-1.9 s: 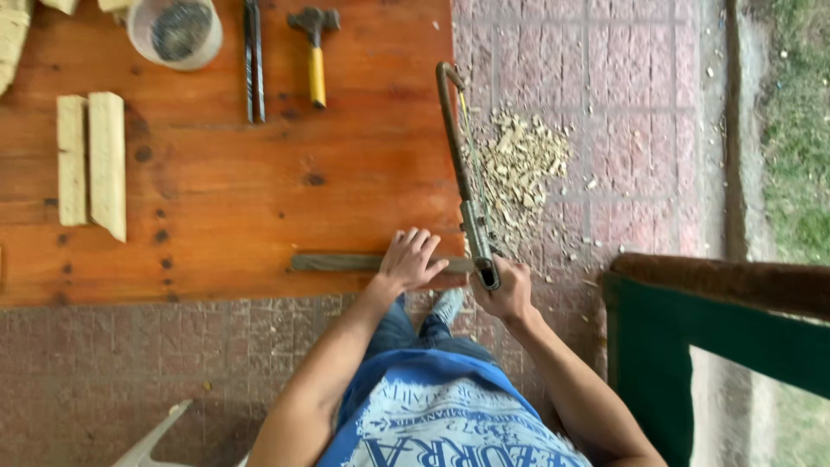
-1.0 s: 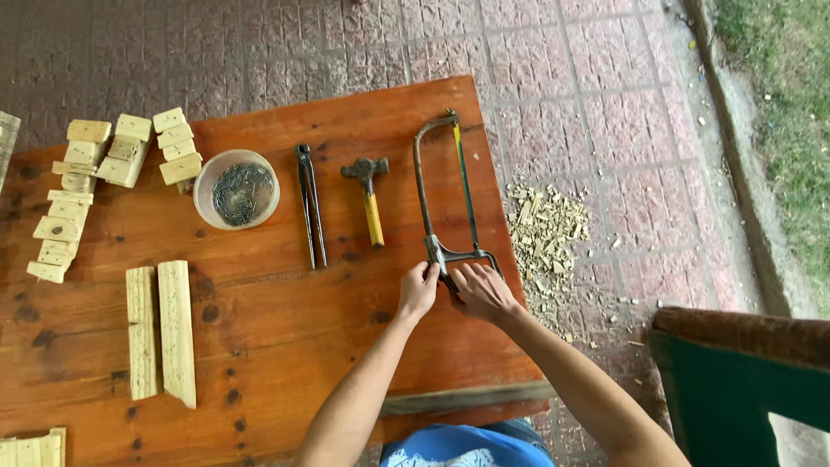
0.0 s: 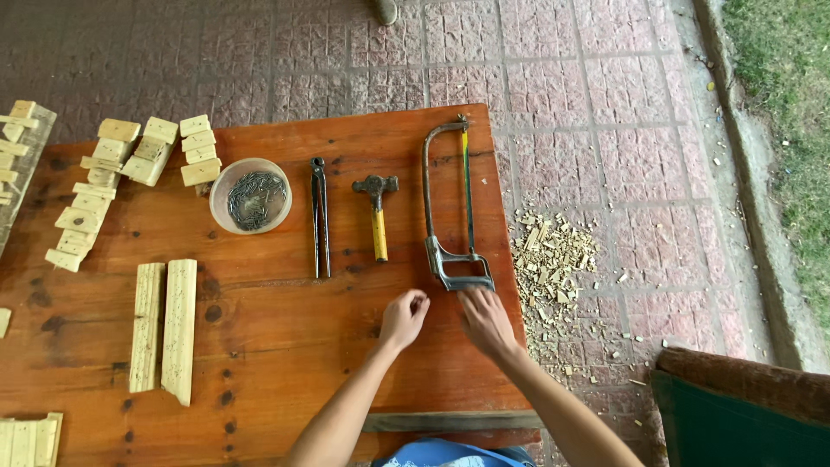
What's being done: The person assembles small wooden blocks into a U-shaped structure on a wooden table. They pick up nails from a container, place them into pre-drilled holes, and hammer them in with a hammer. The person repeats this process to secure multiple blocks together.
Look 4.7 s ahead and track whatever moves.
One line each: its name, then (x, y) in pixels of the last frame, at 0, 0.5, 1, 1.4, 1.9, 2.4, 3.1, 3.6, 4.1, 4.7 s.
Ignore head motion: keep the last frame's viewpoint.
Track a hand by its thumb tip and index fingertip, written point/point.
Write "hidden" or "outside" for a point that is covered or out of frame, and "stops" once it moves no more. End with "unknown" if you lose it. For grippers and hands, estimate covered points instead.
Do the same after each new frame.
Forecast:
gray weathered wooden strip: (451, 422) (456, 417) (456, 418) (441, 417) (469, 417) stops
left hand: (427, 300)/(426, 297) (396, 414)/(361, 392) (401, 446)/(359, 424) (365, 452)/(344, 431) (332, 454)/(324, 432) (256, 453)/(252, 442) (119, 401)/(109, 392) (153, 368)/(126, 342) (158, 364)/(137, 338) (154, 365)/(135, 338)
right hand: (463, 314)/(458, 294) (490, 435)/(468, 408) (487, 434)/(472, 420) (468, 440)/(452, 425) (409, 459)/(404, 454) (318, 428)/(315, 425) (189, 394)/(194, 381) (150, 375)/(187, 339) (163, 369)/(201, 338) (165, 370)/(201, 337)

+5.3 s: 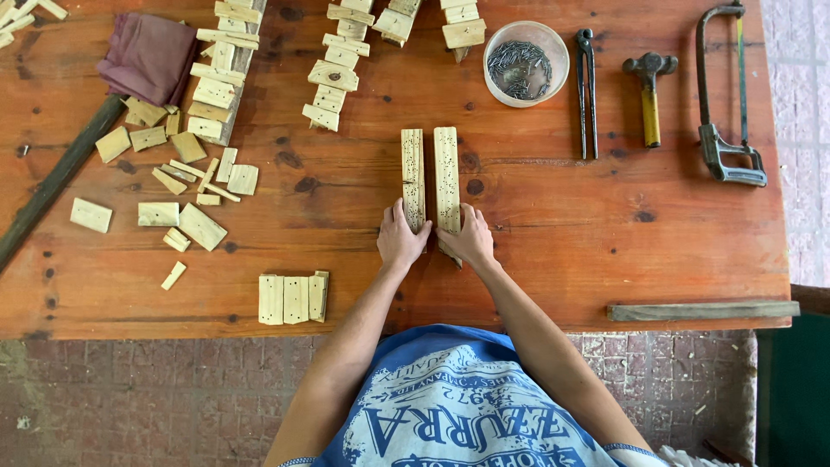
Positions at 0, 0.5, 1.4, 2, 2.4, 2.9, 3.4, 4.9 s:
small drilled wooden slat: (271, 300) (271, 300) (271, 300) (269, 298) (272, 296) (266, 286) (316, 242) (432, 144)
left hand: (428, 225)/(400, 200) (406, 255)/(390, 242) (298, 330)/(289, 326) (263, 331)/(252, 321) (262, 323)/(256, 316) (250, 316)/(246, 306) (292, 270)/(285, 253) (423, 163)/(410, 139)
right hand: (437, 232)/(461, 205) (470, 245)/(479, 229) (335, 283)/(333, 277) (284, 282)/(275, 274) (284, 279)/(277, 271) (287, 270)/(276, 260) (345, 245)/(337, 230) (449, 166)/(455, 142)

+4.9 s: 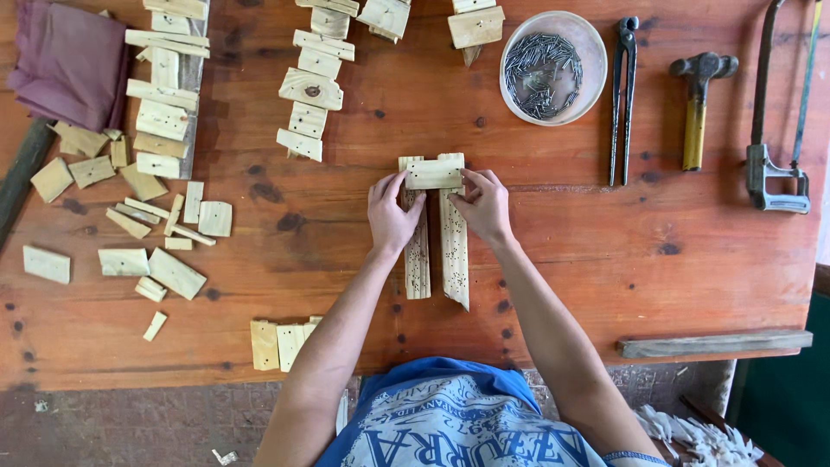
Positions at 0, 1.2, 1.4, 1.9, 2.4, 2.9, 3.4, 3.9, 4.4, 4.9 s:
left hand: (422, 197)/(407, 171) (423, 196)/(395, 164) (423, 197)/(395, 165) (423, 196)/(394, 163) (443, 210)/(429, 187) (533, 199)/(536, 178) (543, 158)/(539, 141) (542, 158)/(538, 142) (538, 160)/(537, 144) (540, 166)/(538, 147)
right hand: (453, 198)/(461, 171) (446, 199)/(464, 171) (447, 199)/(464, 170) (446, 199)/(464, 169) (479, 207)/(490, 189) (535, 218)/(537, 209) (556, 164)/(557, 154) (527, 101)/(528, 90) (518, 98)/(519, 96) (528, 96)/(537, 93)

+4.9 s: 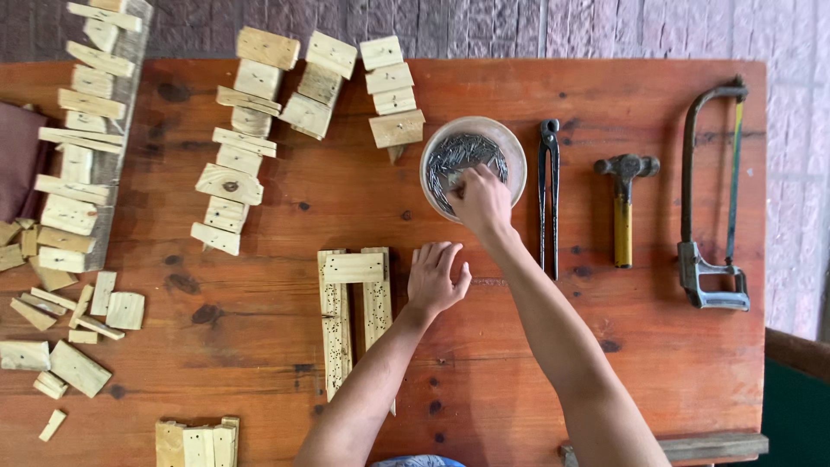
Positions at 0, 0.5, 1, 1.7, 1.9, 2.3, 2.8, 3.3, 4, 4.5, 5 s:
small metal nail: hidden (486, 299) (411, 307) (377, 264) (376, 262) (372, 263) (372, 263) (376, 263) hidden hidden hidden
left hand: (464, 265)/(460, 247) (466, 278)/(466, 263) (379, 325)/(375, 302) (389, 316)/(373, 282) (390, 315)/(374, 279) (389, 315)/(371, 281) (389, 313)/(373, 278) (391, 316)/(376, 279) (438, 396)/(437, 367) (418, 427)/(417, 402) (451, 432)/(452, 407)
right hand: (452, 194)/(461, 190) (489, 315)/(487, 306) (411, 313)/(412, 306) (381, 265)/(377, 259) (379, 266)/(375, 262) (374, 264)/(371, 264) (372, 268)/(371, 268) (381, 276)/(374, 254) (447, 389)/(448, 378) (449, 406)/(447, 400) (484, 417)/(481, 408)

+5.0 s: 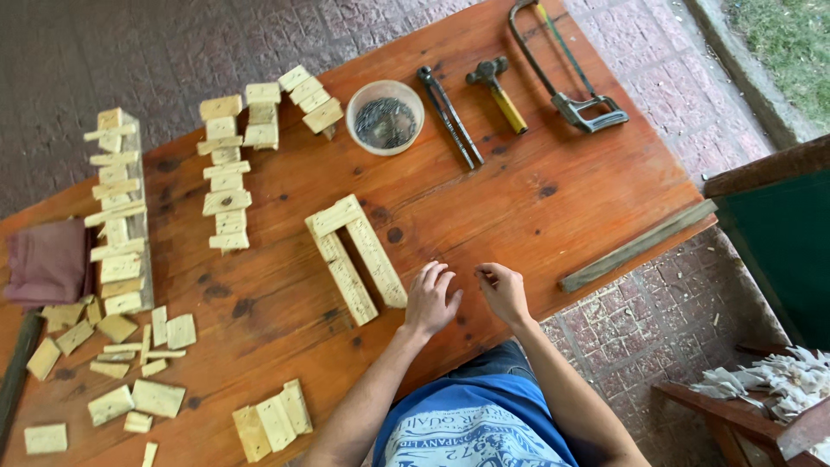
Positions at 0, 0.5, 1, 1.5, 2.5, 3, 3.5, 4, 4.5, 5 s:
yellow-handled hammer: (499, 91) (499, 91) (499, 91) (489, 98) (475, 215) (402, 226) (375, 214) stops
left hand: (461, 293)/(453, 275) (518, 212)/(510, 198) (530, 164)/(518, 154) (528, 163)/(514, 155) (452, 254)/(456, 247) (348, 212)/(335, 204) (349, 211)/(349, 207) (347, 210)/(348, 208) (347, 210)/(347, 208) (361, 219)/(346, 207)
right hand: (482, 276)/(476, 269) (536, 208)/(527, 203) (534, 141)/(536, 140) (495, 128)/(503, 119) (481, 243)/(484, 248) (412, 254)/(417, 258) (385, 237)/(388, 225) stops

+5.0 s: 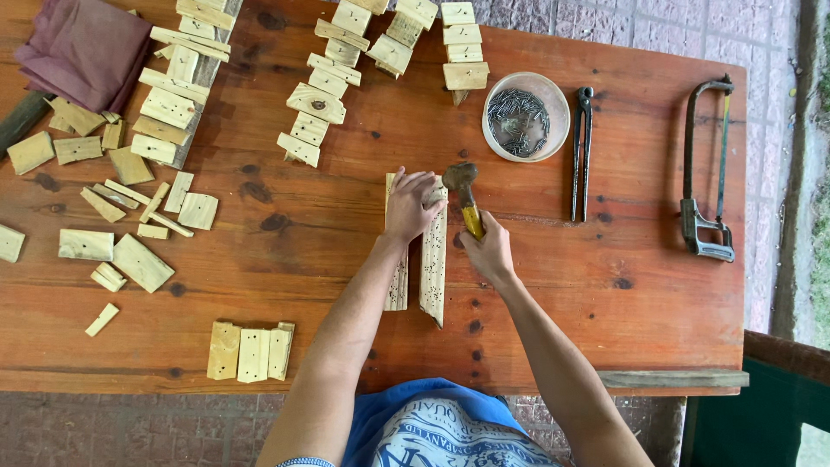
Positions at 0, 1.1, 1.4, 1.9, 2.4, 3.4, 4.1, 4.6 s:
yellow-handled hammer: (468, 205) (464, 207) (465, 207) (477, 224) (491, 254) (610, 235) (632, 178) (651, 178)
left hand: (445, 201)/(439, 181) (448, 204)/(435, 170) (447, 204)/(435, 170) (447, 191)/(442, 187) (451, 202)/(456, 194) (555, 242)/(553, 217) (591, 225)/(584, 197) (535, 192)/(529, 174)
right hand: (464, 237)/(468, 222) (456, 243)/(457, 228) (456, 242)/(460, 231) (465, 253)/(469, 252) (485, 279)/(490, 263) (591, 260)/(613, 245) (607, 199)/(630, 189) (578, 186)/(582, 175)

